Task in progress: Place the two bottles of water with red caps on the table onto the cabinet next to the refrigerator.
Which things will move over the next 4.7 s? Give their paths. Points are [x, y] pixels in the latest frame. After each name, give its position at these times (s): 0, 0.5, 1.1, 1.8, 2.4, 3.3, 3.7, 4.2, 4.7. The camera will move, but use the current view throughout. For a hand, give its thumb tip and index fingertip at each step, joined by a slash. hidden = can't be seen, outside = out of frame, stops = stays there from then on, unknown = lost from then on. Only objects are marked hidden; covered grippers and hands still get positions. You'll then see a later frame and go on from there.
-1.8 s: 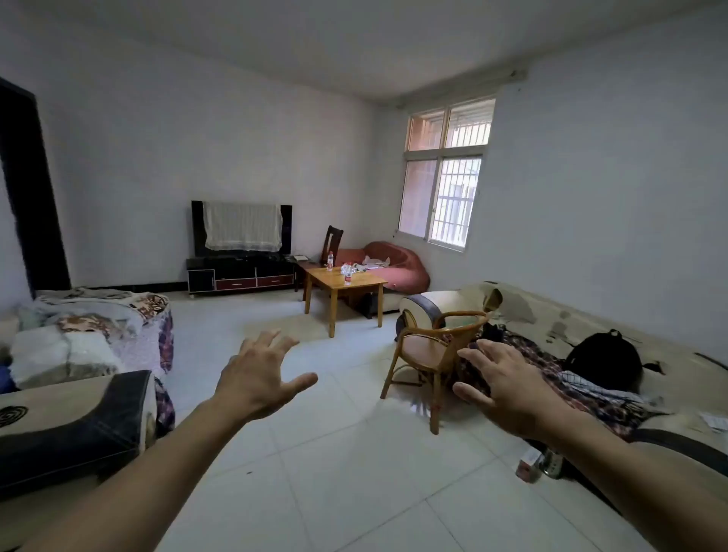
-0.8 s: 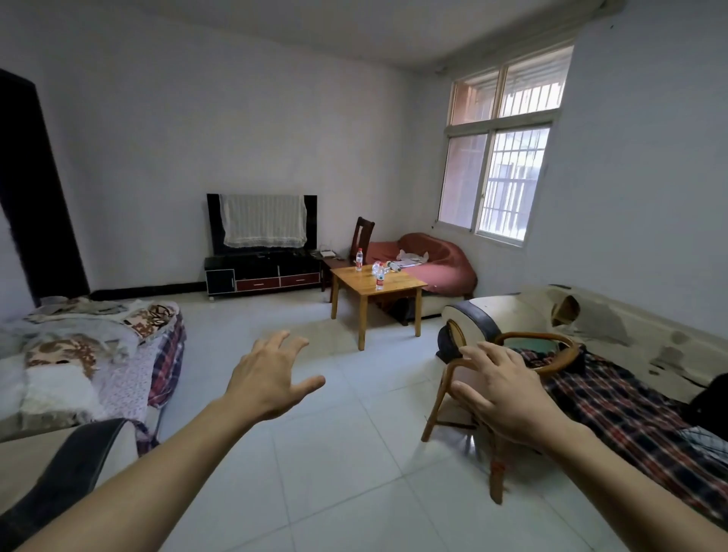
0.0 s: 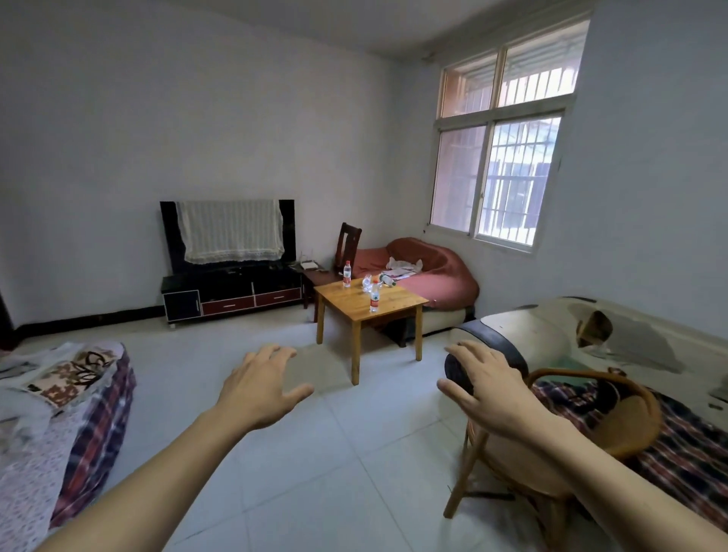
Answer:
left hand: [314, 383]/[295, 348] [339, 299]/[326, 284] [324, 271]/[316, 263] [338, 244]/[332, 239] [342, 244]/[338, 241] [356, 245]/[354, 244] [351, 250]/[349, 250] [346, 263]/[344, 262] [350, 270]/[347, 266]
right hand: [440, 378]/[446, 344] [415, 298]/[419, 282] [370, 260]/[380, 257] [376, 246]/[381, 242] [370, 242]/[375, 240] [373, 245]/[378, 245] [365, 248]/[370, 249] [359, 263]/[364, 265] [360, 268]/[365, 271]

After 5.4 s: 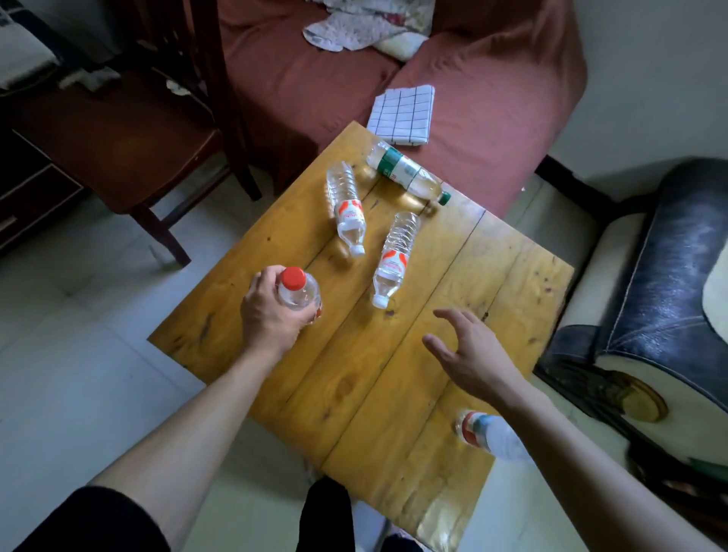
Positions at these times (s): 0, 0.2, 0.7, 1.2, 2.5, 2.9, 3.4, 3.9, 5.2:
red-capped water bottle: [298, 293] [326, 329] [391, 406] [416, 429] [418, 427] [417, 430] [462, 416] outside outside
red-capped water bottle: [493, 435] [493, 435] [493, 435] [493, 435] [495, 432] [496, 434] [553, 446] outside outside
left hand: [318, 307]/[289, 276] [352, 350]/[324, 317] [431, 437]/[404, 403] [443, 465]/[429, 426] [448, 461]/[423, 426] [448, 462]/[425, 428] [516, 471]/[483, 421] outside unknown
right hand: [423, 333]/[434, 308] [465, 366]/[474, 333] [559, 463]/[559, 412] [543, 492]/[558, 431] [497, 464]/[516, 423] [497, 462]/[516, 426] [565, 488]/[591, 443] outside unknown

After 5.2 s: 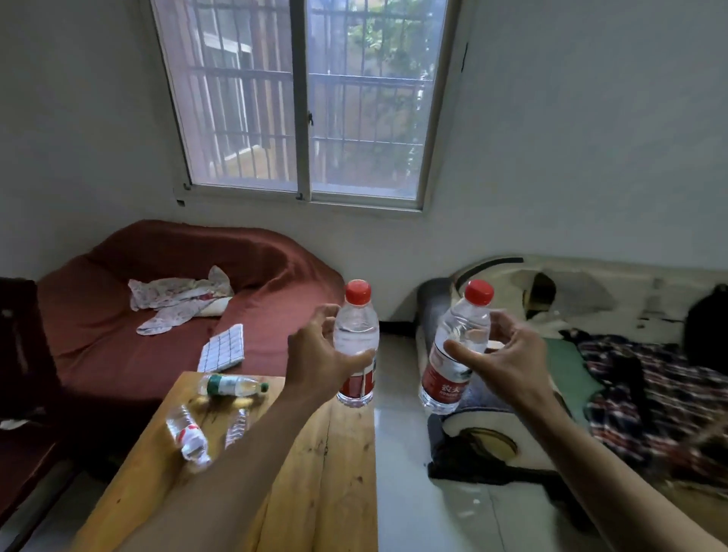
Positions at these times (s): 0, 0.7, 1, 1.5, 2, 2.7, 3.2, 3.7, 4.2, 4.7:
red-capped water bottle: [356, 343] outside outside hidden hidden hidden hidden hidden hidden hidden
red-capped water bottle: [457, 347] outside hidden hidden hidden hidden hidden hidden hidden hidden
left hand: [375, 356]/[346, 313] outside outside unknown
right hand: [444, 350]/[464, 321] outside unknown

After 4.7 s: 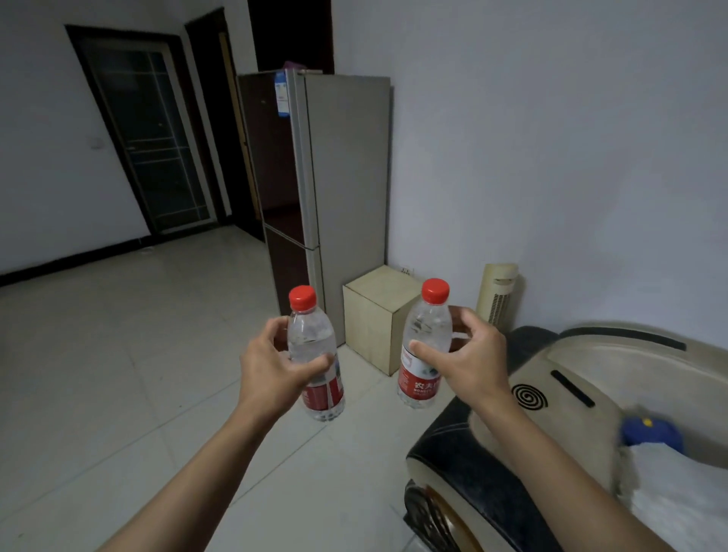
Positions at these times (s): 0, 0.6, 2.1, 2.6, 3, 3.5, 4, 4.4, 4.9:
red-capped water bottle: [314, 354] [304, 264] [356, 198] [376, 189] [383, 196] [385, 207] [384, 226] [385, 240] [386, 246]
red-capped water bottle: [425, 344] [361, 250] [390, 191] [407, 189] [410, 191] [410, 203] [409, 226] [407, 239] [405, 249]
left hand: [331, 359]/[305, 326] [315, 269]/[302, 249] [360, 201]/[355, 192] [379, 190]/[376, 186] [386, 200]/[382, 191] [387, 211]/[385, 203] [387, 231]/[383, 224] [390, 242]/[385, 239] [390, 249]/[386, 244]
right hand: [411, 345]/[431, 317] [355, 256]/[367, 237] [388, 194]/[397, 187] [404, 190]/[412, 186] [407, 194]/[416, 189] [406, 206]/[417, 201] [404, 228]/[414, 225] [402, 240]/[412, 240] [400, 252]/[409, 247]

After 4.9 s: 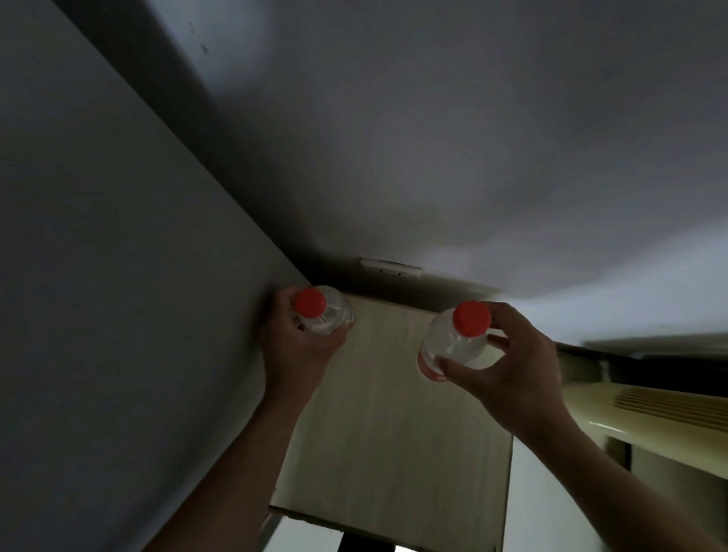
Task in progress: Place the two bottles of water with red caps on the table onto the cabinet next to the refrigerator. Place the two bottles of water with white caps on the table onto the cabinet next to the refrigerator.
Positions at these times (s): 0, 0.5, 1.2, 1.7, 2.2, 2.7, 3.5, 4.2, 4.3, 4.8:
red-capped water bottle: [452, 341] [447, 341] [420, 323] [416, 317] [425, 331] [425, 331] [425, 331] hidden hidden hidden
left hand: [355, 325]/[316, 295] [362, 326]/[330, 292] [348, 336]/[316, 309] [342, 344]/[314, 315] [346, 355]/[294, 315] unknown
right hand: [432, 369]/[463, 315] [427, 367]/[454, 315] [405, 341]/[434, 296] [405, 343]/[434, 297] [464, 328]/[503, 230] unknown

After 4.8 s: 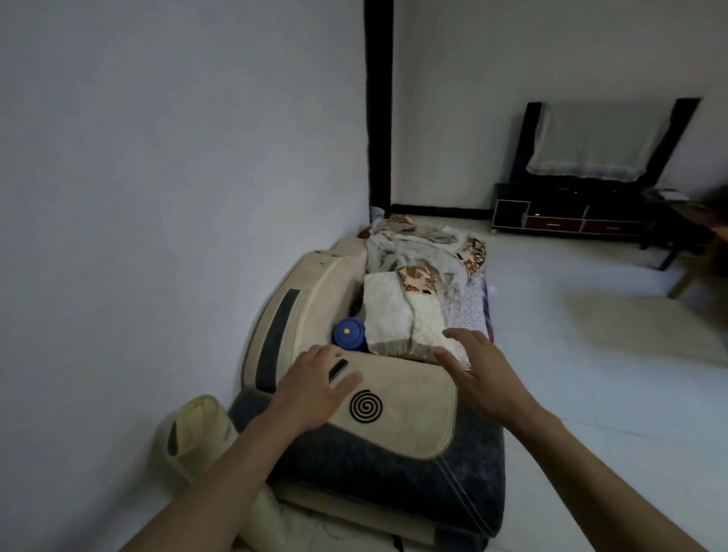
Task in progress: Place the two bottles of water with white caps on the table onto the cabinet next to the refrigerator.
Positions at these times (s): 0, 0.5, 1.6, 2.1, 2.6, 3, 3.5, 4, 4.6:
left hand: [360, 370]/[344, 349] [488, 358]/[480, 336] outside outside outside outside outside outside outside
right hand: [437, 348]/[441, 331] [593, 382]/[614, 367] outside outside outside outside outside outside outside

